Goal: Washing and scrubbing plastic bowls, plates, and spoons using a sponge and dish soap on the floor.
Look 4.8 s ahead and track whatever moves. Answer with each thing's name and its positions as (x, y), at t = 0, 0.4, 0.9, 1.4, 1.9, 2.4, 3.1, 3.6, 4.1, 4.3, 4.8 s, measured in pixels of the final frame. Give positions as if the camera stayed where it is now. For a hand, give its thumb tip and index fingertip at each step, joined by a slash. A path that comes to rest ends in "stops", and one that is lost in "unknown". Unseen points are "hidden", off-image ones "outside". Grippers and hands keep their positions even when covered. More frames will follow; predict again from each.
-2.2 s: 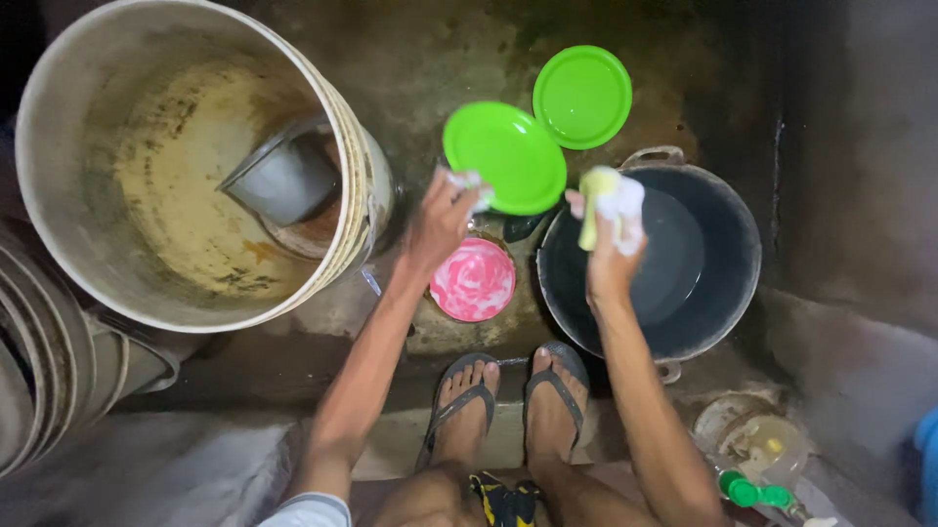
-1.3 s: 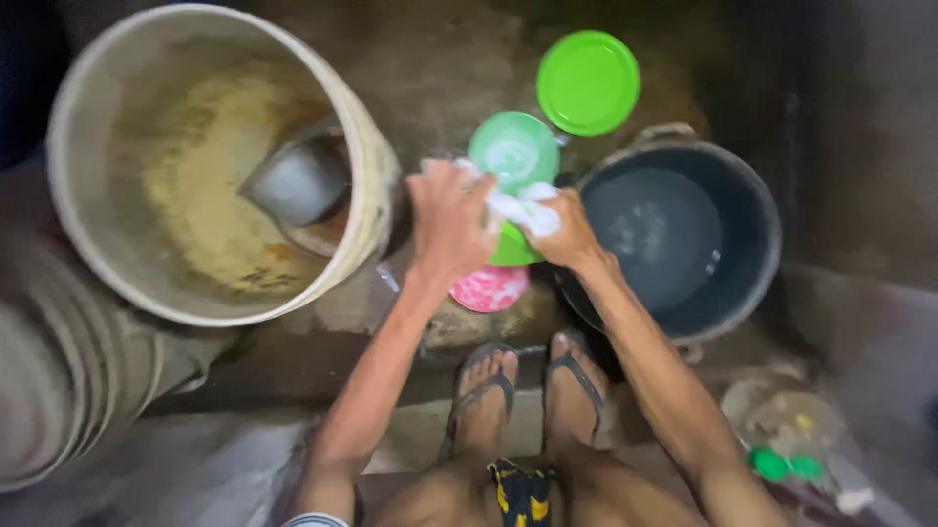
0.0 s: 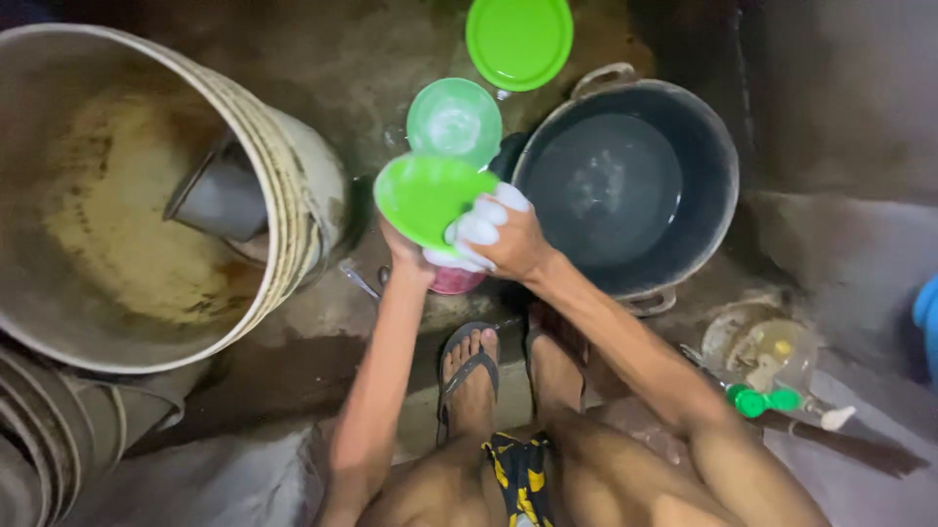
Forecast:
green plastic plate: (434, 201) (424, 210) (441, 233) (399, 225) (383, 278) (395, 289) (417, 266) (389, 301) stops
green plastic plate: (519, 37) (519, 37) (519, 37) (519, 37) (516, 39) outside (519, 74) (442, 207) (452, 217) (434, 213) (457, 208)
soapy yellow sponge: (481, 227) (461, 225) (448, 193) (443, 227) (531, 66) outside (591, 138) (467, 187) (454, 194) (462, 205) (484, 150)
left hand: (411, 184)/(418, 176) (414, 232)/(411, 214) (416, 253)/(408, 227) (396, 257)/(387, 226) (370, 307)/(365, 281) (375, 312)/(372, 289) (417, 260)/(374, 237) (422, 218)/(423, 188) (417, 230)/(400, 189) (410, 227)/(394, 185) (445, 208)/(426, 162)
right hand: (460, 245)/(458, 233) (450, 254)/(438, 221) (452, 216)/(444, 197) (444, 242)/(430, 226) (518, 87)/(520, 84) (559, 4)/outside (583, 122)/(585, 117) (464, 211)/(447, 187) (469, 237)/(455, 193) (477, 247)/(449, 194) (474, 167)/(477, 159)

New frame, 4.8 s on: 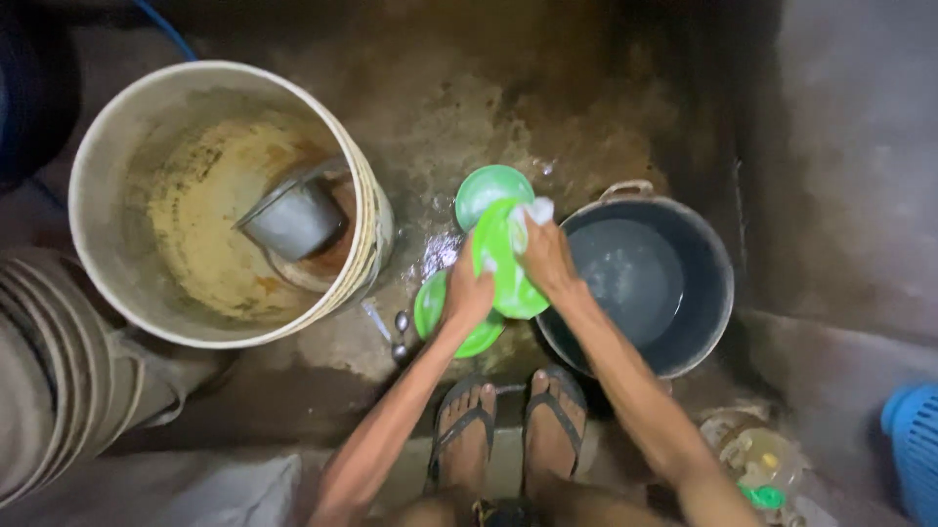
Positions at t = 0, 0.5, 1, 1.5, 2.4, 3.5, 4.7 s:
green plastic plate: (509, 259) (508, 235) (497, 249) (521, 258) (481, 287) (514, 299) (444, 313)
soapy yellow sponge: (528, 221) (510, 212) (495, 243) (567, 192) (539, 297) hidden (513, 226)
left hand: (491, 260)/(482, 220) (473, 255)/(464, 216) (458, 260)/(454, 217) (465, 267)/(462, 234) (450, 279)/(438, 261) (471, 299)/(468, 274) (377, 332)/(366, 338)
right hand: (517, 234)/(520, 228) (510, 268)/(505, 227) (508, 277)/(492, 253) (562, 207)/(542, 185) (521, 274)/(504, 255) (541, 287)/(515, 277) (494, 243)/(494, 235)

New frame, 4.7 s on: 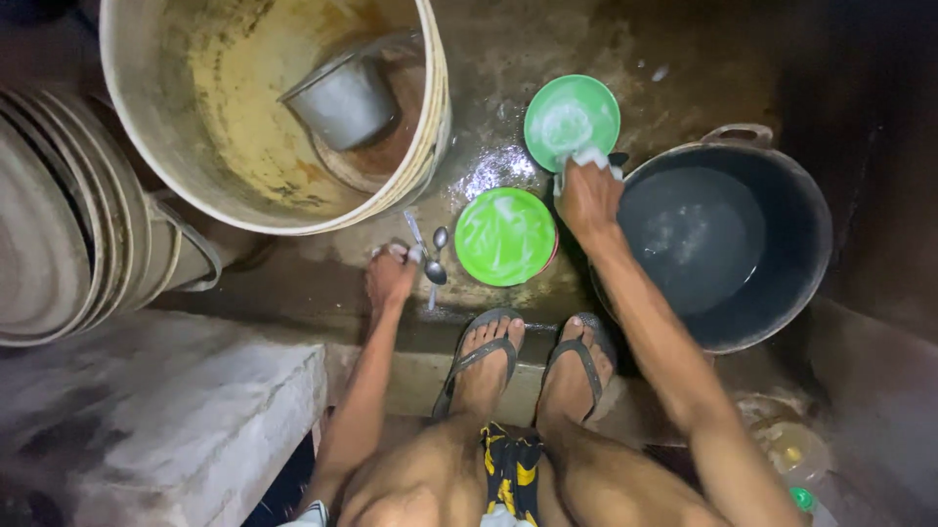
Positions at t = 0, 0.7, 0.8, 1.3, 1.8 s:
soapy yellow sponge: (589, 162) (564, 219) (545, 260) (521, 277) (542, 257)
mint green plastic bowl: (572, 123) (544, 161) (525, 211) (505, 246) (524, 248)
metal spoons: (431, 256) (424, 256) (424, 256) (418, 247) (466, 245)
left hand: (418, 252)/(405, 255) (438, 268)/(414, 261) (439, 266)/(417, 261) (428, 265)/(419, 262) (457, 270)/(460, 248)
right hand: (563, 179)/(565, 170) (546, 231)/(557, 216) (520, 268)/(531, 259) (502, 297)/(507, 286) (521, 251)/(509, 240)

